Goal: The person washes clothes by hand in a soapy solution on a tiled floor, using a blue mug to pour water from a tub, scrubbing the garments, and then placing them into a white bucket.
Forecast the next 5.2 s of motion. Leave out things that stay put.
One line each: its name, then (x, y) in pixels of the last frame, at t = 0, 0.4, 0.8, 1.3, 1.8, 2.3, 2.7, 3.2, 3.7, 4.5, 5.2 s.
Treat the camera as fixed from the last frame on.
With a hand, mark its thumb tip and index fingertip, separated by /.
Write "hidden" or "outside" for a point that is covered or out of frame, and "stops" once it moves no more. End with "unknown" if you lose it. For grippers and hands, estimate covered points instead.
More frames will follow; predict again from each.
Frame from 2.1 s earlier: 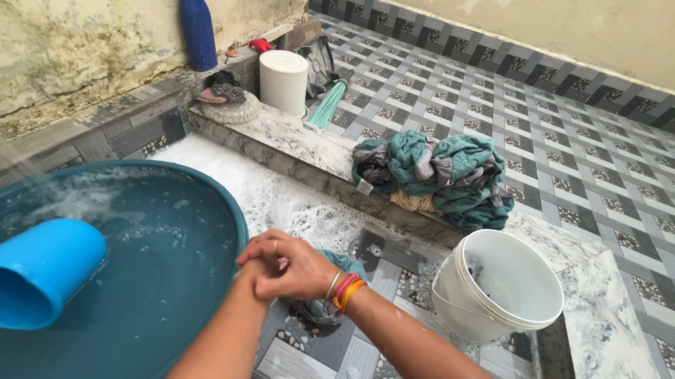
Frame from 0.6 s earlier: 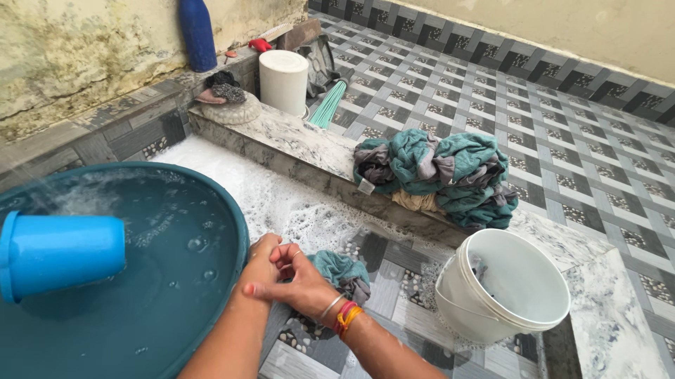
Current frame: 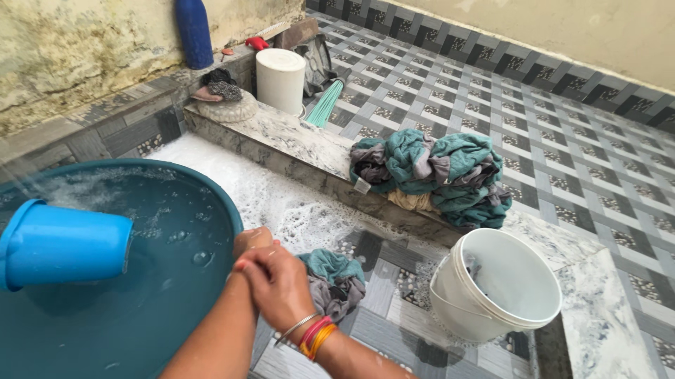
blue plastic mug: (63, 245) (63, 245) (63, 245) (63, 245) (63, 245) (63, 245) (63, 245) (63, 245) (63, 245) outside (136, 271)
left hand: (269, 234)/(271, 241) (266, 240)/(269, 247) (262, 240)/(263, 249) (276, 235)/(276, 240) (255, 227)/(247, 221) (203, 219)/(215, 229) (252, 213)/(260, 212) (298, 236)/(303, 238) (121, 252)/(80, 210) (157, 281)/(120, 255) (222, 259)/(204, 230)
right hand: (247, 263)/(247, 263) (244, 264)/(243, 265) (256, 276)/(247, 281) (218, 252)/(252, 245) (281, 222)/(269, 250) (310, 240)/(268, 244) (296, 240)/(291, 247) (290, 256)/(293, 260) (204, 266)/(201, 252) (196, 280)/(200, 247) (289, 261)/(296, 257)

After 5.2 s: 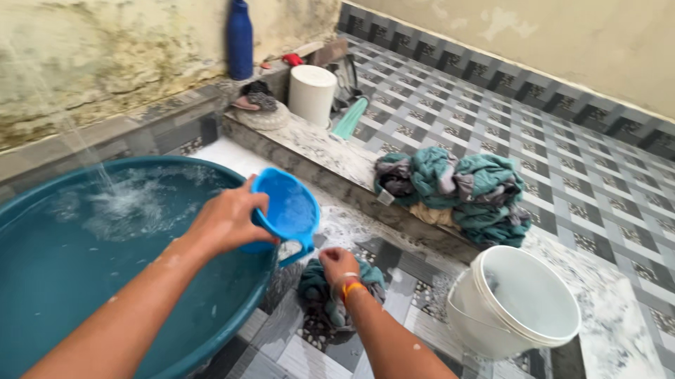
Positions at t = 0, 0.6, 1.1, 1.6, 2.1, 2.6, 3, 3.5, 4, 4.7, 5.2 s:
blue plastic mug: (281, 212) (308, 220) (300, 227) (261, 190) (193, 250) (234, 213) (248, 225) (237, 216) (202, 280) stops
teal and grey garment: (332, 295) (333, 286) (338, 297) (321, 287) (322, 280) (316, 281) (317, 278) (321, 274) (329, 259) (345, 260) (347, 242)
left hand: (273, 240)/(261, 214) (297, 245)/(299, 216) (318, 248)/(334, 233) (276, 219)/(266, 193) (203, 268)/(216, 249) (236, 240)/(219, 222) (265, 234)/(280, 215) (258, 231)/(246, 207) (333, 247)/(315, 218) (338, 231)/(328, 227) (351, 244)/(347, 241)
right hand: (319, 255)/(323, 252) (340, 265)/(344, 260) (316, 294)/(327, 267) (310, 280)/(317, 256) (324, 266)/(316, 251) (290, 276)/(293, 255) (306, 265)/(314, 247) (307, 259)/(318, 236) (336, 255)/(354, 243) (357, 235)/(375, 229) (352, 247)/(355, 235)

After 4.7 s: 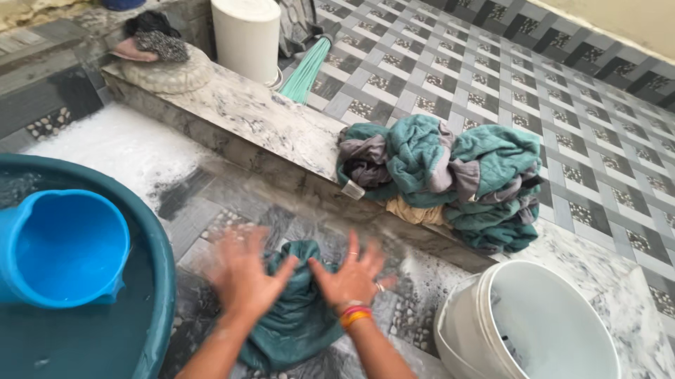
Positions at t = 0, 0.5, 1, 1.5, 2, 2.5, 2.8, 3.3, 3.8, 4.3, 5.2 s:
teal and grey garment: (295, 311) (298, 292) (304, 280) (305, 288) (307, 280) (303, 286) (303, 280) (304, 269) (306, 266) (307, 259) (480, 144)
left hand: (289, 253)/(274, 245) (304, 284)/(300, 276) (322, 252)/(286, 209) (310, 308)/(306, 290) (299, 235)/(296, 250) (311, 224)/(295, 231) (311, 262)/(288, 235) (315, 290)/(303, 269) (306, 248)/(298, 245) (304, 231)/(292, 238) (485, 131)/(478, 114)
right hand: (317, 256)/(343, 242) (309, 279)/(314, 257) (349, 227)/(341, 234) (315, 284)/(313, 278) (315, 228)/(315, 248) (331, 222)/(331, 247) (317, 259)/(329, 246) (320, 284)/(317, 272) (315, 240)/(314, 248) (328, 231)/(336, 231) (499, 158)/(524, 128)

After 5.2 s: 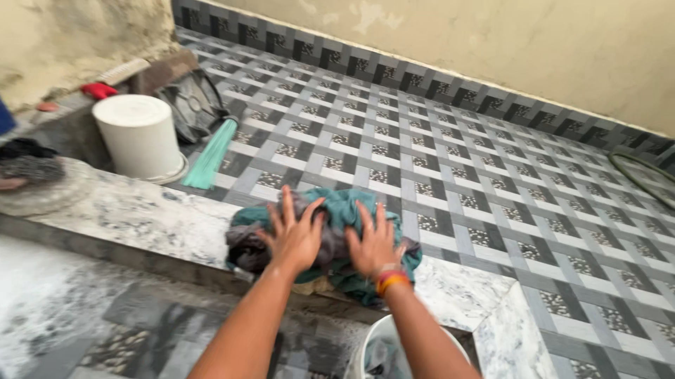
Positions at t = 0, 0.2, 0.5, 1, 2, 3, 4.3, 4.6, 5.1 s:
soapy grey-green garment: (382, 360) (382, 360) (382, 360) (382, 360) (382, 360) (382, 360) outside outside outside
left hand: (322, 211)/(317, 194) (319, 216)/(317, 193) (318, 209)/(308, 194) (326, 206)/(322, 193) (360, 264)/(328, 223) outside outside outside outside
right hand: (344, 229)/(360, 198) (343, 228)/(360, 201) (353, 236)/(400, 206) (357, 247)/(369, 218) (413, 269)/(400, 260) outside outside/(454, 366) outside/(451, 354) outside/(453, 358)

